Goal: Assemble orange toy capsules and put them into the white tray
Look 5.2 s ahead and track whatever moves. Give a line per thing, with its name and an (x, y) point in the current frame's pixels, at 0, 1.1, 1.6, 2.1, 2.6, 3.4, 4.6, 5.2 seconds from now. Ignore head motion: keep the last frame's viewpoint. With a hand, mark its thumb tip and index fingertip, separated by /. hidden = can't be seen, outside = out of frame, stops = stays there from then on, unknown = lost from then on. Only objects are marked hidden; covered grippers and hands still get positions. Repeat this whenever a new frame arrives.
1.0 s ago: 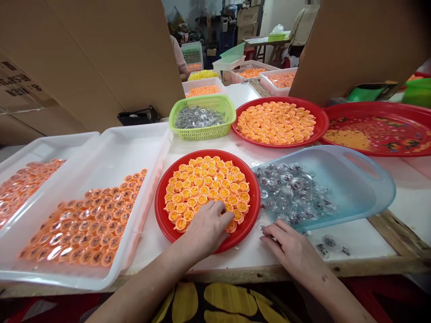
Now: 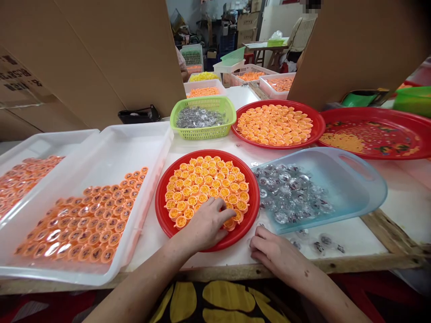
orange toy capsule: (229, 223) (228, 224) (218, 223) (204, 221) (218, 225) (223, 220) stops
clear printed capsule lid: hidden hidden hidden (260, 228) (241, 227) (227, 219) hidden hidden
left hand: (227, 226)/(235, 218) (226, 225)/(230, 219) (214, 229)/(220, 219) (198, 227)/(206, 219) (222, 236)/(225, 220) (229, 231)/(228, 215) (228, 221)/(221, 216) (223, 222)/(222, 220)
right hand: (258, 250)/(257, 256) (265, 238)/(260, 234) (265, 233)/(260, 231) (263, 232)/(257, 226) (247, 227)/(240, 220) (228, 225)/(222, 219) stops

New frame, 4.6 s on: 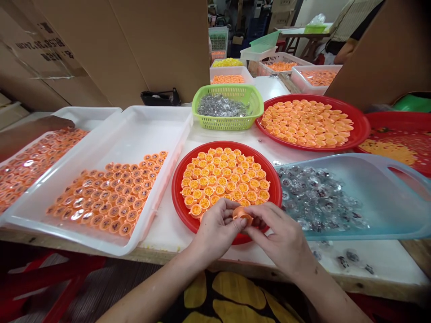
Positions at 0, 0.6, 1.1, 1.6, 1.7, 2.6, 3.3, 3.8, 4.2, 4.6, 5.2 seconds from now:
orange toy capsule: (242, 216) (242, 214) (132, 152) hidden hidden hidden hidden hidden hidden hidden hidden
orange toy capsule: hidden hidden (254, 214) (254, 214) (254, 214) (254, 215) (231, 211) (231, 220) (223, 219) (220, 215) (229, 220)
clear printed capsule lid: hidden hidden hidden (280, 228) (276, 229) (257, 241) hidden hidden hidden (266, 236) (271, 238)
left hand: (251, 218)/(242, 211) (244, 218)/(242, 216) (137, 150)/(133, 150) (140, 157)/(140, 157) (138, 149)/(136, 148) (249, 217)/(254, 211) (230, 218)/(234, 210) (225, 225)/(232, 218) (217, 223)/(224, 217) (214, 219)/(223, 210) (233, 231)/(233, 214)

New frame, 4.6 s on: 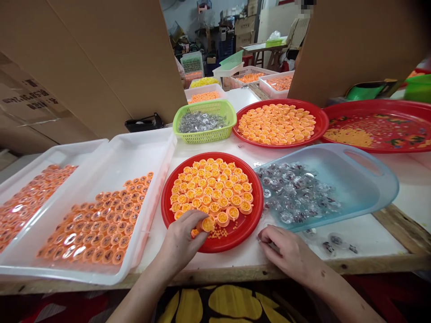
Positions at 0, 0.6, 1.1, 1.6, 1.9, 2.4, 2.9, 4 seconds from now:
orange toy capsule: (207, 224) (213, 227) (219, 228) (221, 226) (223, 238) (221, 234) (221, 235) (219, 224)
clear printed capsule lid: (259, 238) (262, 238) (224, 224) (227, 227) (229, 229) (232, 232) (232, 233) hidden
left hand: (202, 229)/(208, 219) (215, 237)/(216, 221) (220, 230)/(229, 218) (220, 224)/(222, 217) (222, 226)/(227, 230) (221, 223)/(225, 230) (218, 228)/(225, 235) (222, 229)/(225, 229)
right hand: (267, 242)/(268, 249) (265, 236)/(256, 232) (222, 221)/(218, 220) (223, 231)/(220, 228) (229, 238)/(214, 234) (230, 232)/(214, 228) (228, 237)/(213, 230) (222, 229)/(220, 231)

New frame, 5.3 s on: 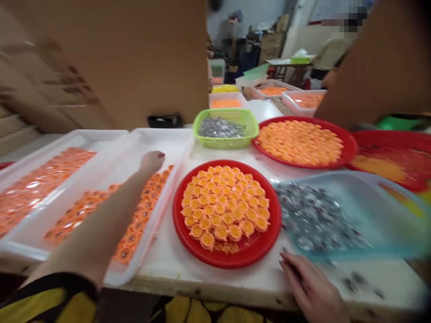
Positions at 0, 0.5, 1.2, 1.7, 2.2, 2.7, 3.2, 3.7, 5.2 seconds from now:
orange toy capsule: (247, 228) (247, 228) (256, 238) (250, 238) (248, 233) (256, 248) (252, 249) (257, 251) (252, 248)
clear printed capsule lid: hidden hidden hidden (277, 262) (269, 255) (259, 246) (258, 252) (262, 250) (257, 249)
left hand: (170, 158)/(167, 157) (222, 220)/(223, 215) (256, 242)/(259, 234) (247, 242)/(252, 231) (253, 243)/(253, 229) (261, 259)/(257, 242) (258, 263)/(256, 247) (264, 261)/(264, 246) (259, 258)/(250, 243)
right hand: (291, 271)/(285, 263) (277, 255)/(275, 249) (274, 260)/(271, 261) (284, 269)/(279, 270) (290, 268)/(280, 265) (265, 245)/(259, 241) (262, 257)/(251, 247) (263, 258)/(258, 246) (260, 255)/(253, 245)

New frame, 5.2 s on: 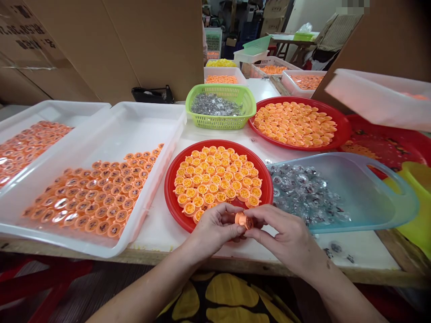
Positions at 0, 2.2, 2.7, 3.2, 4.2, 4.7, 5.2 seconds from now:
orange toy capsule: (243, 220) (137, 140) hidden hidden hidden hidden hidden
orange toy capsule: hidden (228, 210) (228, 210) (228, 210) hidden hidden (232, 193)
left hand: (250, 228)/(241, 216) (138, 135)/(135, 138) (154, 143)/(152, 144) (158, 136)/(154, 132) unknown

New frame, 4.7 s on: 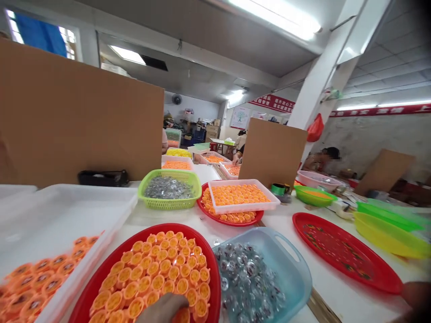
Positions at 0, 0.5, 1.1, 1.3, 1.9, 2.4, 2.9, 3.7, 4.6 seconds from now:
orange toy capsule: hidden (174, 300) (173, 319) (176, 318) outside outside outside outside outside
clear printed capsule lid: hidden hidden outside outside (214, 322) outside outside outside hidden

